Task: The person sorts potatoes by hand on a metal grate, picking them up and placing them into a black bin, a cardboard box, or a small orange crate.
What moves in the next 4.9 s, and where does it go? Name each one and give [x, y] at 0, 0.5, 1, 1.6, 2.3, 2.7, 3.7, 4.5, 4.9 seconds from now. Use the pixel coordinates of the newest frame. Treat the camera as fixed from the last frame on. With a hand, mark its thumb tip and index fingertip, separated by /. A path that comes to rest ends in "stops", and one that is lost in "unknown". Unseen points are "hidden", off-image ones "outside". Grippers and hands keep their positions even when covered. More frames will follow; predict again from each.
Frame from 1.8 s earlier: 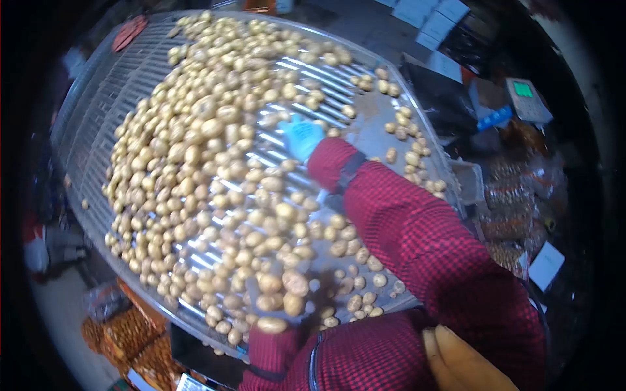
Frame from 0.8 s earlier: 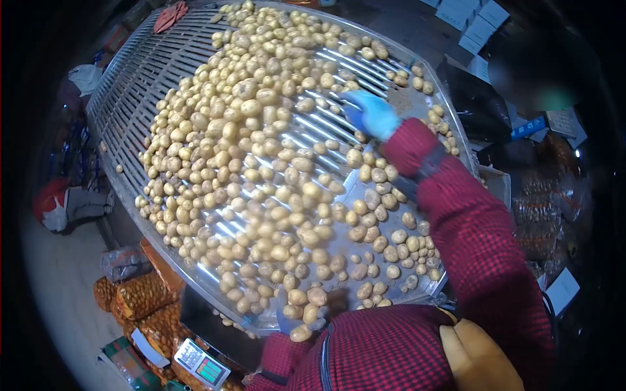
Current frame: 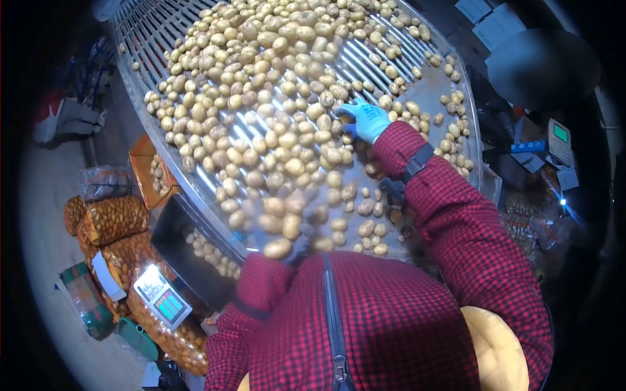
handful of yellow potatoes: [280, 224] [238, 233] [188, 272] hidden hidden hidden hidden hidden hidden
pair of yellow potatoes: [341, 115] [280, 214] hidden hidden hidden hidden hidden hidden hidden
left hand: [264, 205]/[282, 187] [221, 215]/[236, 202] [197, 264]/[188, 261] [162, 216]/[169, 205] [286, 200]/[278, 166] [337, 133]/[331, 103] [323, 230]/[321, 222] [268, 229]/[282, 224] [269, 231]/[292, 221]
right hand: [344, 129]/[340, 115] [276, 225]/[270, 205] [188, 277]/[179, 253] [314, 187]/[311, 158] [372, 216]/[377, 188] [387, 149]/[393, 125] [414, 130]/[409, 117] [301, 153]/[288, 143] [296, 186]/[276, 165]

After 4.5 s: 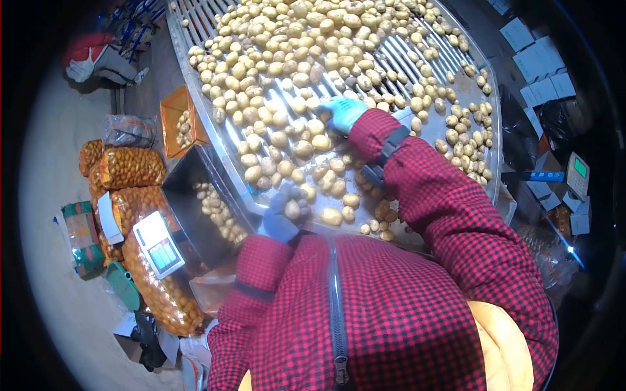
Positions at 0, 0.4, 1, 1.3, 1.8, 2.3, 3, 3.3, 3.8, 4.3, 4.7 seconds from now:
handful of yellow potatoes: [296, 208] [296, 216] [295, 202] [301, 202] [310, 203] [321, 205] [214, 232] hidden hidden hidden hidden
pair of yellow potatoes: hidden hidden [362, 138] [401, 188] [424, 215] hidden hidden hidden hidden hidden hidden
left hand: [282, 186]/[296, 185] [282, 185]/[307, 182] [258, 182]/[284, 171] [309, 190]/[308, 177] [343, 207]/[348, 194] [311, 176]/[341, 181] [188, 225]/[208, 212] [204, 183]/[208, 174] [282, 130]/[276, 123] [281, 134]/[275, 119] [249, 109]/[244, 101]
right hand: [328, 122]/[319, 111] [318, 151]/[303, 128] [354, 140]/[350, 129] [395, 198]/[391, 174] [417, 225]/[418, 202] [329, 213]/[320, 191] [311, 161]/[301, 137] [363, 142]/[365, 118] [376, 156]/[386, 141] [381, 153]/[390, 142] [382, 154]/[389, 143]

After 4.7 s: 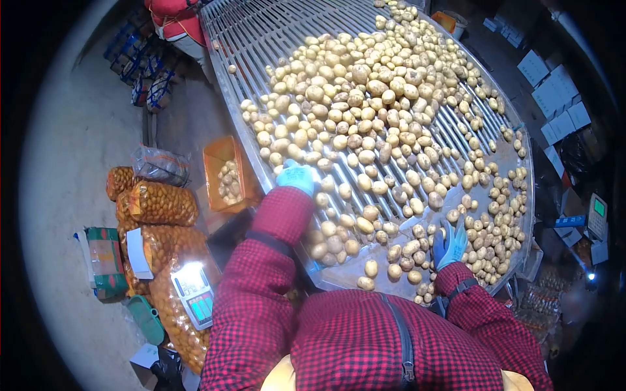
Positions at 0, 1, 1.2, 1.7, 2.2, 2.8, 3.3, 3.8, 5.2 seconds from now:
oval yellow potato: hidden hidden hidden hidden hidden [313, 151] [245, 228] hidden hidden
left hand: [314, 184]/[308, 174] [261, 173]/[251, 158] [281, 149]/[270, 127] [291, 145]/[273, 129] [314, 144]/[303, 128] [326, 161]/[321, 149] [238, 226]/[247, 227] [242, 210]/[238, 207] [407, 100]/[399, 81]

